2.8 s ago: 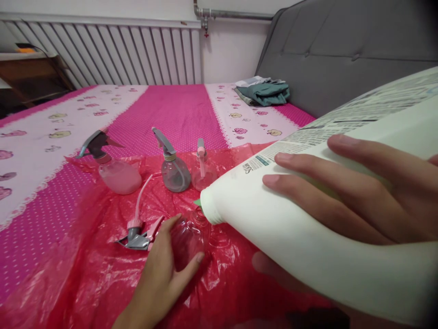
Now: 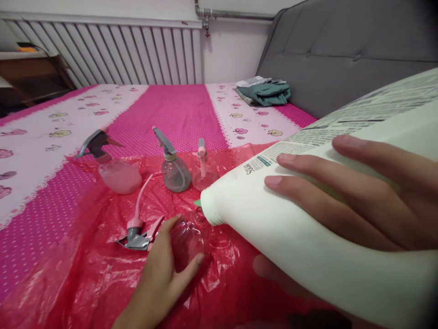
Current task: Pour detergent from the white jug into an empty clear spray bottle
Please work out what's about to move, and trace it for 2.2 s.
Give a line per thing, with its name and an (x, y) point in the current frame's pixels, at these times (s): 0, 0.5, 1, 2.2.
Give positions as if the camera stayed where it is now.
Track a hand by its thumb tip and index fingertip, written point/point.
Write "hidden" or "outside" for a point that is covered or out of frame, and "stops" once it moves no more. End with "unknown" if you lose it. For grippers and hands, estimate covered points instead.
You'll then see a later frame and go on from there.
right hand: (339, 213)/(286, 175) (330, 210)/(276, 175) (328, 210)/(275, 177) (322, 211)/(291, 170)

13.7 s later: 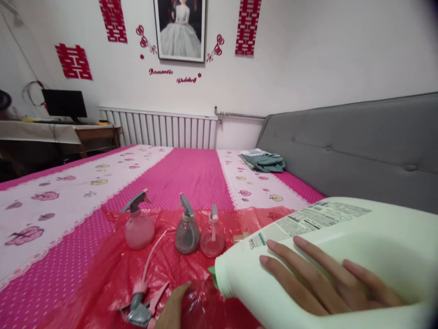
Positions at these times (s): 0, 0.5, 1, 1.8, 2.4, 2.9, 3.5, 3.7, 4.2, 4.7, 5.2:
white detergent jug: (335, 265) (341, 270) (347, 275) (345, 277) stops

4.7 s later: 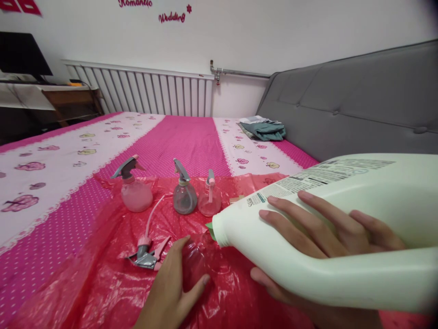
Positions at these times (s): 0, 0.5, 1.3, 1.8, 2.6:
white detergent jug: (341, 224) (340, 224) (340, 224) (339, 224) (327, 229)

